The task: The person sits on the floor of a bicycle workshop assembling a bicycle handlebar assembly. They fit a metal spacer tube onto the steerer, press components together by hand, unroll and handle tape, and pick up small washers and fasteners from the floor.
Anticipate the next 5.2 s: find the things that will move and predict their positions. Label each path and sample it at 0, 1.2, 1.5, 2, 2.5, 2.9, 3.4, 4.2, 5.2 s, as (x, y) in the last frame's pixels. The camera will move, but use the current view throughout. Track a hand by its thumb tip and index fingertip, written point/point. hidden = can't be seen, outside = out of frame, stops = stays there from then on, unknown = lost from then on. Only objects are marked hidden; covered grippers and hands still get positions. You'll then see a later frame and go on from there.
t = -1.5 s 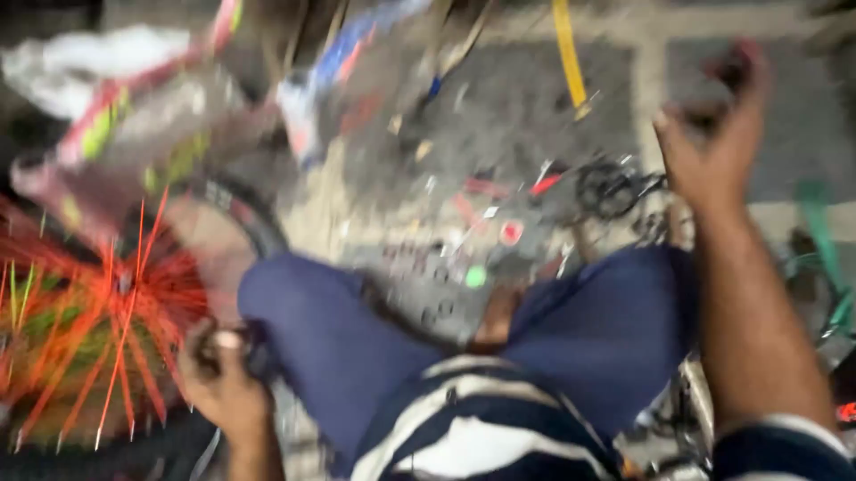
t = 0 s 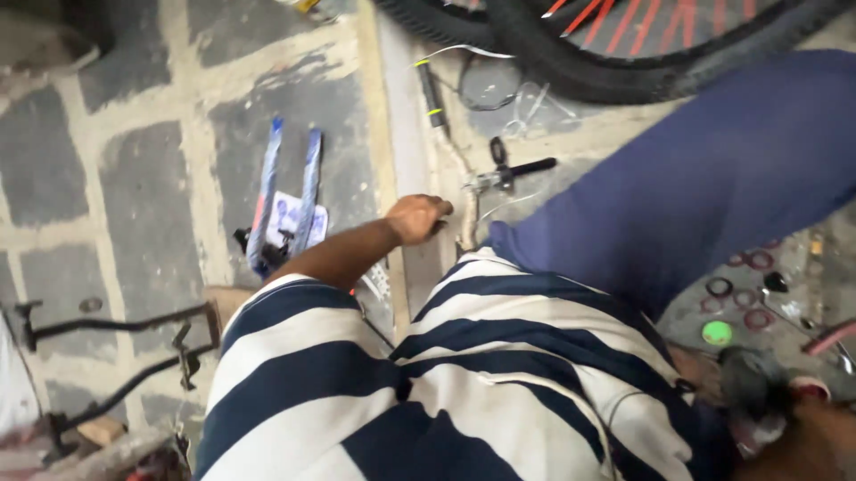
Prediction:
left hand: (437, 228)/(444, 214) outside outside outside unknown
right hand: (819, 391)/(839, 398) outside outside outside unknown

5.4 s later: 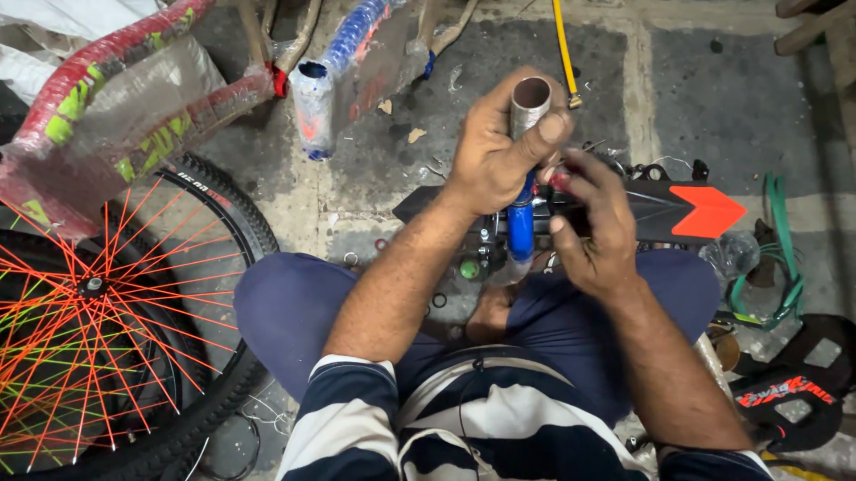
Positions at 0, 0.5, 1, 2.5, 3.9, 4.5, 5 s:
blue bicycle fork with black and orange mudguard: (522, 216) (527, 208) (533, 225) (547, 224) (558, 212) (552, 208) (577, 209)
left hand: (558, 124)/(556, 118) (554, 110)/(549, 110) (555, 161)/(559, 159) (575, 130)/(564, 133) (572, 112)/(572, 117) (572, 106)/(561, 111) (607, 146)/(611, 127)
right hand: (552, 218)/(564, 177) (549, 239)/(591, 187) (570, 227)/(557, 179) (556, 259)/(610, 207) (625, 234)/(556, 189) (544, 281)/(593, 181) (596, 243)/(693, 166)

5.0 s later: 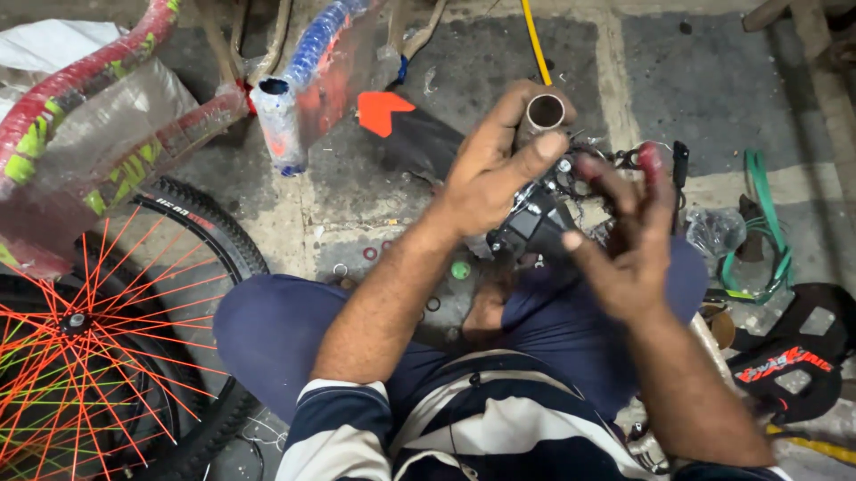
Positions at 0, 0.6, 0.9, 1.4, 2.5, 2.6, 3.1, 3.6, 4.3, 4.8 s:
blue bicycle fork with black and orange mudguard: (531, 207) (526, 216) (528, 216) (529, 212) (541, 192) (545, 193) (539, 192) (540, 196) (523, 179) (522, 170)
left hand: (553, 144)/(559, 124) (561, 140)/(557, 123) (564, 130)/(556, 116) (568, 130)/(554, 113) (560, 112)/(539, 99) (559, 112)/(536, 97) (561, 110)/(532, 93) (567, 108)/(538, 91) (527, 88)/(535, 67) (524, 80)/(528, 61)
right hand: (560, 239)/(645, 157) (515, 241)/(565, 171) (522, 243)/(569, 175) (561, 214)/(545, 172) (548, 232)/(582, 169) (547, 233)/(570, 178) (549, 224)/(541, 174) (554, 211)/(562, 165) (532, 219)/(566, 150) (524, 202)/(557, 140)

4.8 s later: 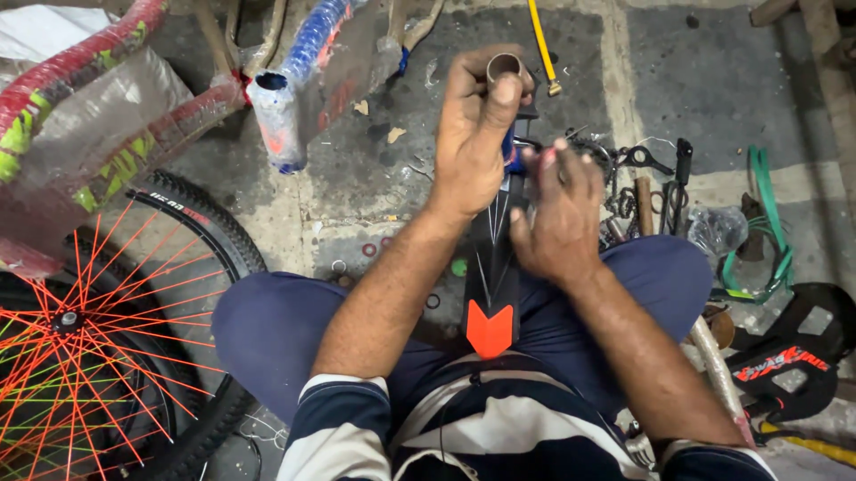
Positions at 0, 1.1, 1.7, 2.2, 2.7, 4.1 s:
blue bicycle fork with black and orange mudguard: (508, 180) (499, 177) (496, 169) (493, 160) (502, 134) (516, 93)
left hand: (510, 89)/(515, 69) (493, 78)/(474, 60) (492, 80)/(472, 64) (479, 70)/(458, 61) (489, 61)/(477, 50) (559, 133)/(561, 109)
right hand: (512, 208)/(545, 148) (491, 209)/(545, 126) (496, 213)/(528, 139) (489, 220)/(509, 159) (555, 218)/(617, 157) (572, 179)/(572, 56)

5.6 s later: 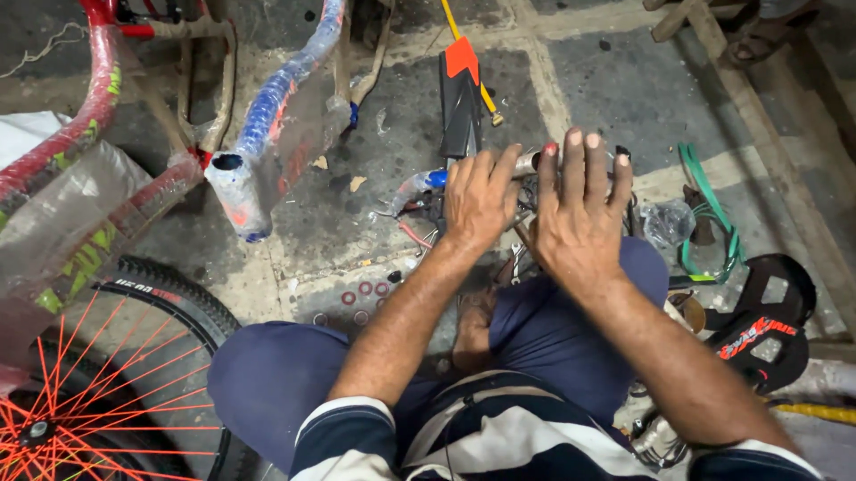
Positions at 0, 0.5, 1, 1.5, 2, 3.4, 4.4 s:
blue bicycle fork with black and orange mudguard: (455, 174) (449, 192) (448, 189) (450, 192) (460, 206) (473, 175) (480, 189)
left hand: (515, 184)/(517, 142) (521, 192)/(525, 151) (520, 186)/(522, 146) (521, 187)/(522, 148) (538, 196)/(539, 160) (544, 178)/(549, 144) (548, 194)/(554, 160)
right hand: (544, 201)/(552, 149) (559, 211)/(549, 174) (563, 210)/(564, 174) (541, 225)/(586, 146) (594, 199)/(573, 170) (585, 186)/(584, 154) (593, 220)/(600, 174)

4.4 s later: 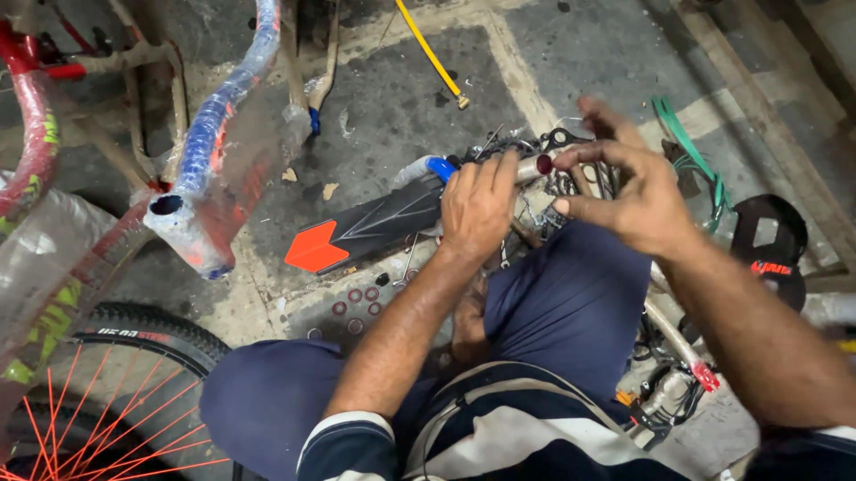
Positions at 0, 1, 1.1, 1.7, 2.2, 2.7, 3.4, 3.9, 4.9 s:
blue bicycle fork with black and orange mudguard: (441, 190) (436, 188) (432, 187) (428, 193) (430, 198) (436, 200) (430, 201) stops
right hand: (557, 209)/(556, 161) (532, 230)/(549, 141) (514, 237)/(535, 150) (518, 223)/(569, 122) (556, 201)/(555, 159) (552, 194)/(561, 160) (530, 223)/(539, 140) (547, 213)/(535, 166) (536, 229)/(550, 165)

